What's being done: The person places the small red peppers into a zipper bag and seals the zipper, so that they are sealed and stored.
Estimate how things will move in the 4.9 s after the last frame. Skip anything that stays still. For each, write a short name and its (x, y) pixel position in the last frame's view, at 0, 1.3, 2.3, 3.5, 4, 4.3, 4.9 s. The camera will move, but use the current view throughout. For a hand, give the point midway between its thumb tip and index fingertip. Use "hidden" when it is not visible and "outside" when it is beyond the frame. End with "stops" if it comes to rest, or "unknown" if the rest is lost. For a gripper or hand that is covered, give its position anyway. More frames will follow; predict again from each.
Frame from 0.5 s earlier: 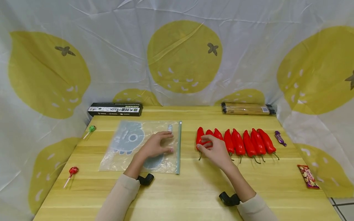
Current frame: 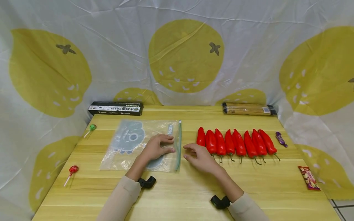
small red pepper: (201, 138) (201, 138) (198, 138) (196, 138) (178, 140) (173, 138) (172, 143)
left hand: (170, 146) (156, 133) (159, 133) (162, 132) (164, 135) stops
right hand: (180, 152) (180, 158) (192, 144) (198, 141) (182, 137) (176, 136) (188, 134)

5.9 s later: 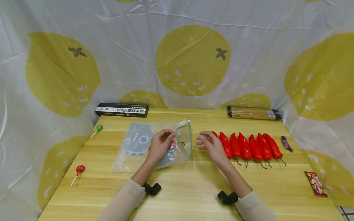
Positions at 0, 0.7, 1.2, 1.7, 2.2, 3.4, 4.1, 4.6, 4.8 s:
small red pepper: (215, 135) (216, 143) (212, 145) (200, 141) (184, 139) (178, 141) (176, 141) (174, 140) (173, 140)
right hand: (196, 135) (214, 146) (210, 148) (204, 143) (190, 137) (195, 134) (193, 132) (187, 131) (188, 131)

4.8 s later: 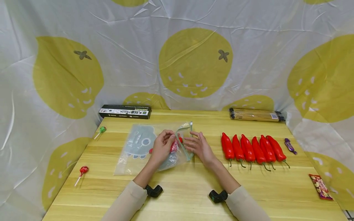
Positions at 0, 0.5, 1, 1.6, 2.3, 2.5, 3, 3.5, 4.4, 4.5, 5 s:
small red pepper: (176, 141) (167, 136) stops
small red pepper: (227, 147) (227, 147) (229, 145) (219, 144) (206, 141) (198, 143) (184, 146) (178, 147) (174, 154) (174, 154) (171, 155)
right hand: (191, 133) (215, 140) (222, 148) (216, 148) (208, 147) (203, 146) (190, 144) (185, 145) (197, 143) (198, 144) (191, 140)

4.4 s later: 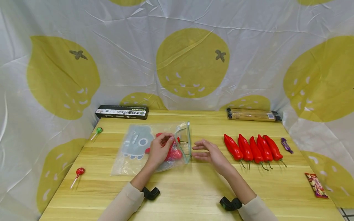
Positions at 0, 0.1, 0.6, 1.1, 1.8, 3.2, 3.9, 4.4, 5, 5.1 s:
small red pepper: (233, 147) (233, 147) (233, 147) (233, 147) (234, 147) (204, 143) (183, 142) (177, 141) stops
right hand: (195, 143) (195, 144) (189, 140) (191, 142) (230, 144) (209, 148) (187, 142) (182, 140) (198, 134) (197, 135)

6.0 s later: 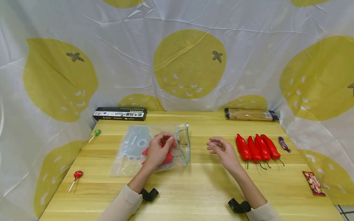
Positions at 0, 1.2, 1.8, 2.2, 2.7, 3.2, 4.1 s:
small red pepper: (243, 148) (231, 149) (210, 144) (191, 136) (178, 141) (177, 143) (173, 141)
right hand: (206, 142) (232, 152) (215, 144) (196, 137) (182, 140) (191, 138) (189, 133)

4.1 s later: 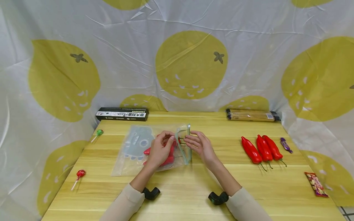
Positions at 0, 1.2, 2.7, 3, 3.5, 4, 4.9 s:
small red pepper: (252, 150) (250, 149) (230, 141) (208, 140) (190, 142) (179, 137) (173, 133)
right hand: (190, 133) (248, 145) (231, 147) (212, 144) (195, 143) (190, 137) (202, 134)

